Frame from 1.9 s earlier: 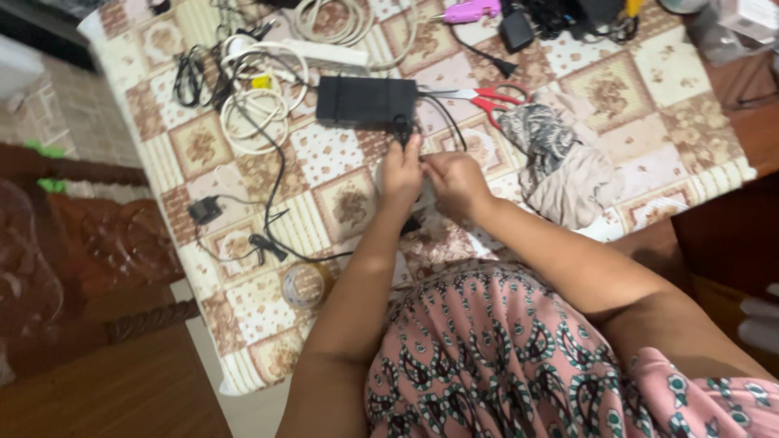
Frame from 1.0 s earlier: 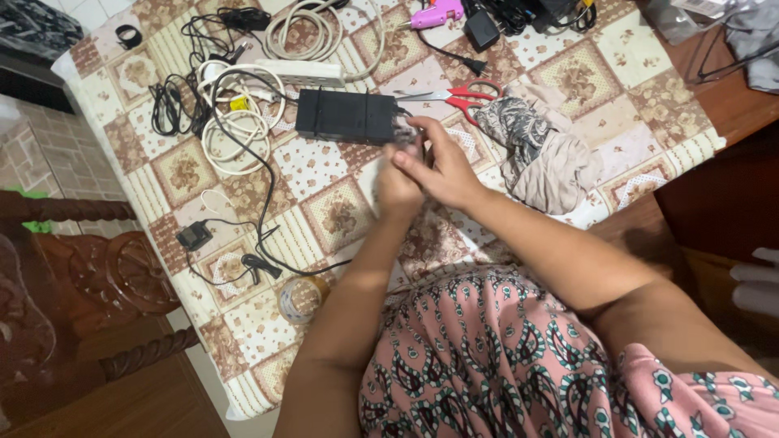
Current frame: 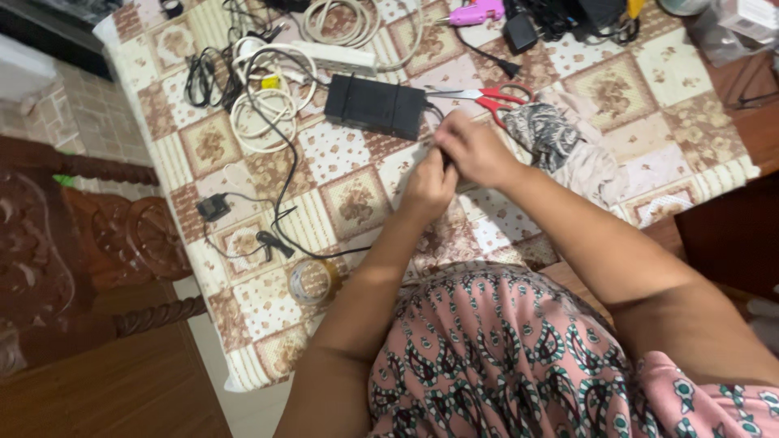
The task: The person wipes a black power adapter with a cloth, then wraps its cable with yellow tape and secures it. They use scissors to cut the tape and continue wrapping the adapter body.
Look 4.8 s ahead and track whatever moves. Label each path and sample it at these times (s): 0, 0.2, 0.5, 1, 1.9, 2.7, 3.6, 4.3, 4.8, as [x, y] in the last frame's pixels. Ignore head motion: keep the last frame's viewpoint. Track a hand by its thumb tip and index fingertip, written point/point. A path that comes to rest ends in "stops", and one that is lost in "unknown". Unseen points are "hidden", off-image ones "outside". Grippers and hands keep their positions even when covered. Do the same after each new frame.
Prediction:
black power adapter with cable: [375, 106] [377, 105] [373, 114] [372, 123] [376, 149] [377, 136] [369, 126] [380, 128] [371, 128]
left hand: [456, 162]/[453, 147] [406, 123]/[414, 145] [369, 123]/[383, 140] [434, 226]/[427, 203] [385, 199]/[370, 210] [392, 215]/[384, 233] [390, 161]/[387, 166] [405, 156]/[389, 146] [342, 124]/[337, 127]
right hand: [440, 136]/[444, 132] [442, 148]/[436, 151] [436, 185]/[433, 179] [421, 213]/[426, 194] [356, 294]/[351, 286] [415, 180]/[404, 168] [399, 177]/[391, 172] [374, 123]/[395, 130] [369, 179]/[376, 172]

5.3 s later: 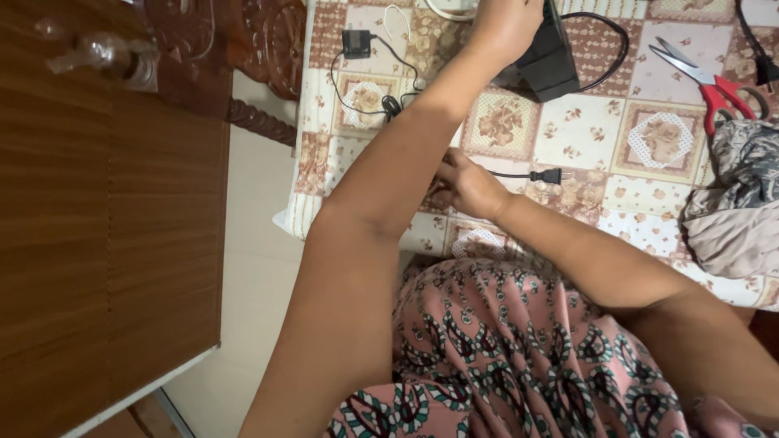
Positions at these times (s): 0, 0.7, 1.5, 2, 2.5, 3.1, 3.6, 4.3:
black power adapter with cable: [585, 50] [603, 69] [630, 57] [615, 56] [614, 57] [617, 62] [611, 64] [610, 68]
roll of yellow tape: hidden [672, 125] [710, 74] [713, 57] [725, 58] [748, 57] [709, 68] [725, 68]
right hand: [440, 194]/[425, 167] [668, 173]/[679, 164] [716, 127]/[726, 103] [710, 109]/[718, 98] [742, 91]/[742, 82] [760, 95]/[761, 75] [724, 110]/[726, 94] [733, 97]/[731, 91]

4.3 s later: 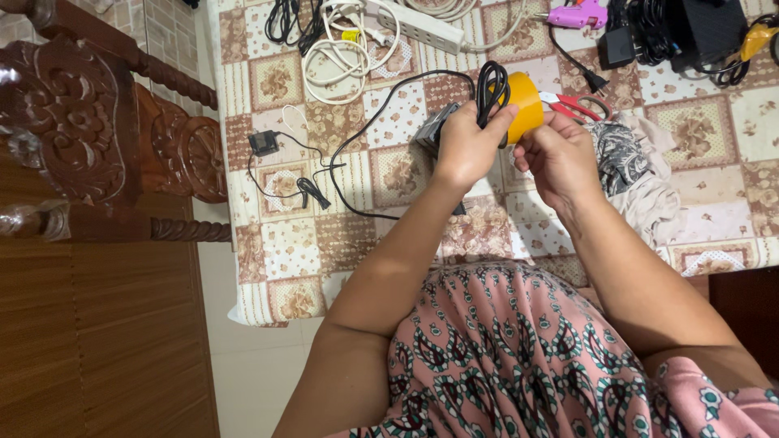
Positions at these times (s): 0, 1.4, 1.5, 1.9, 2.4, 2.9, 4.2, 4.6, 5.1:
roll of yellow tape: [520, 107] [517, 121] [521, 122] [521, 125] [524, 123] [523, 122] [520, 117] stops
left hand: [511, 110]/[499, 119] [508, 124]/[501, 115] [512, 128]/[500, 118] [513, 132]/[503, 123] [514, 127]/[504, 124] stops
right hand: [532, 128]/[528, 125] [541, 134]/[539, 102] [545, 135]/[541, 103] [547, 135]/[543, 104] [550, 133]/[550, 109] [558, 125]/[554, 106] [547, 132]/[551, 111] [549, 129]/[551, 113] [554, 121]/[559, 118]

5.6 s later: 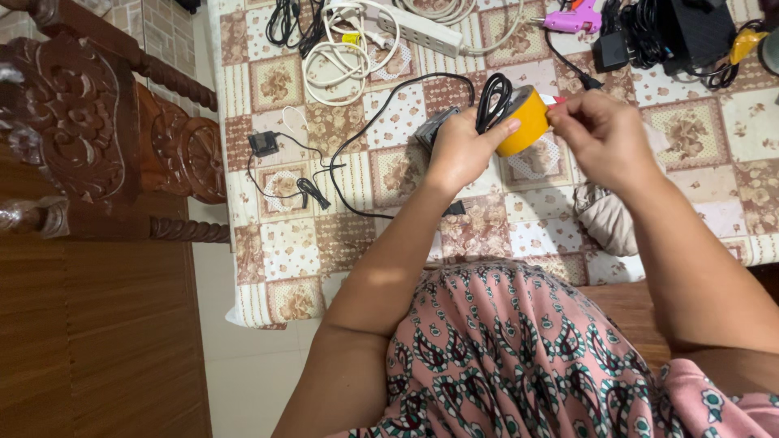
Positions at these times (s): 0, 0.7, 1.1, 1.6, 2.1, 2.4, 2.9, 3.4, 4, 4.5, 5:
black power adapter with cable: [436, 130] [435, 130] [437, 132] [436, 130] [439, 132] [446, 139] [436, 134] [462, 130] [460, 121] [469, 128] [468, 132]
roll of yellow tape: [521, 120] [522, 121] [523, 130] [520, 126] [519, 136] [524, 167] [516, 133] [553, 135] [571, 127] hidden hidden
left hand: [514, 124]/[501, 124] [519, 125]/[509, 118] [520, 134]/[508, 132] [511, 127]/[503, 125] [514, 138]/[505, 137] [516, 172]/[509, 164] [495, 144]/[484, 148] [495, 100]/[495, 97] [553, 112]/[554, 104] [565, 119]/[567, 115] [556, 126]/[559, 118]
right hand: [554, 122]/[556, 120] [550, 131]/[560, 128] [553, 135]/[562, 131] [546, 139]/[552, 112] [554, 131]/[556, 128] [562, 121]/[564, 124] [611, 84]/[593, 85] [644, 100]/[632, 101] [602, 102]/[603, 104] [564, 108]/[565, 106] [561, 120]/[550, 109]

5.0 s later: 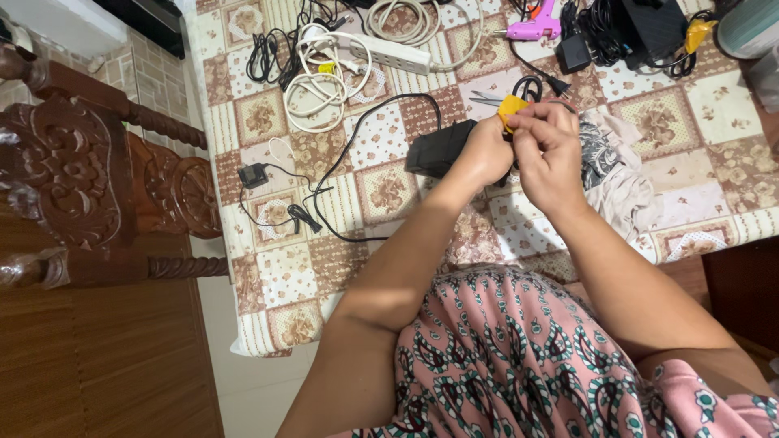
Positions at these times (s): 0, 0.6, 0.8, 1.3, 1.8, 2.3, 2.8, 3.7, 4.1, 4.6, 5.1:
black power adapter with cable: [442, 148] [439, 147] [437, 147] [436, 146] [436, 146] [439, 149] [438, 151] [389, 140] [388, 146] [402, 155] [408, 158]
roll of yellow tape: hidden [533, 134] [535, 145] [539, 167] [536, 172] [535, 174] [531, 177] [470, 146] [472, 148] [460, 135] [469, 147]
left hand: [524, 136]/[528, 127] [512, 145]/[467, 79] [521, 149]/[469, 75] [517, 161]/[502, 111] [518, 161]/[518, 143] [523, 162]/[512, 126] [516, 164]/[511, 134] [441, 140]/[444, 126] [441, 150]/[445, 137] [456, 185]/[458, 171] [466, 206]/[470, 185]
right hand: [522, 133]/[511, 123] [521, 126]/[535, 110] [511, 122]/[533, 87] [510, 129]/[508, 114] [511, 120]/[510, 116] [514, 130]/[516, 127] [512, 132]/[506, 128] [475, 158]/[472, 123] [475, 161]/[473, 128] [474, 172]/[475, 106] [471, 138]/[477, 130]

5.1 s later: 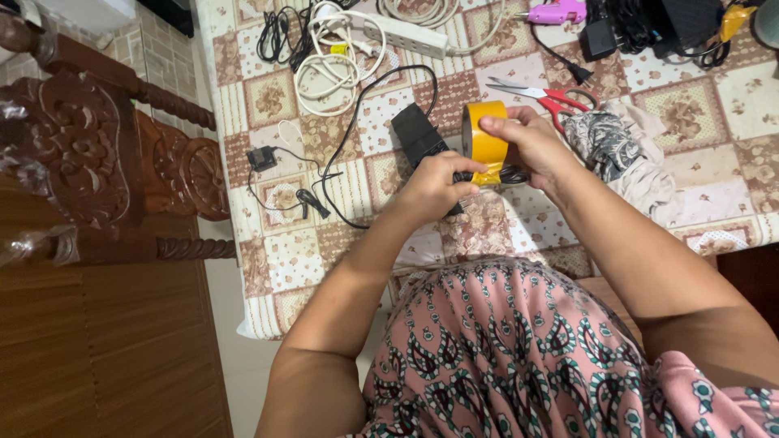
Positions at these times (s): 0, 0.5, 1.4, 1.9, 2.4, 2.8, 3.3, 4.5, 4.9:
black power adapter with cable: [421, 141] [424, 141] [422, 141] [418, 135] [416, 130] [415, 129] [405, 121] [402, 105] [398, 98]
roll of yellow tape: [484, 131] [493, 121] [485, 119] [482, 108] [483, 105] [488, 111] [512, 153] [484, 124] [481, 99]
red-handled scissors: [545, 96] [545, 96] [545, 96] [545, 96] [545, 96] [545, 96] [545, 96] [541, 92] [561, 84]
left hand: [479, 192]/[484, 171] [479, 188]/[481, 169] [481, 187]/[475, 169] [483, 167]/[476, 156] [482, 157]/[477, 144] [480, 143]/[466, 112] [461, 130]/[461, 119] [483, 105]/[468, 107] [464, 84]/[465, 81]
right hand: [487, 122]/[493, 115] [486, 120]/[483, 112] [478, 122]/[475, 106] [493, 104]/[485, 102] [497, 114]/[486, 105] [500, 132]/[489, 123] [519, 170]/[516, 168] [557, 110]/[566, 103] [564, 111]/[573, 109]

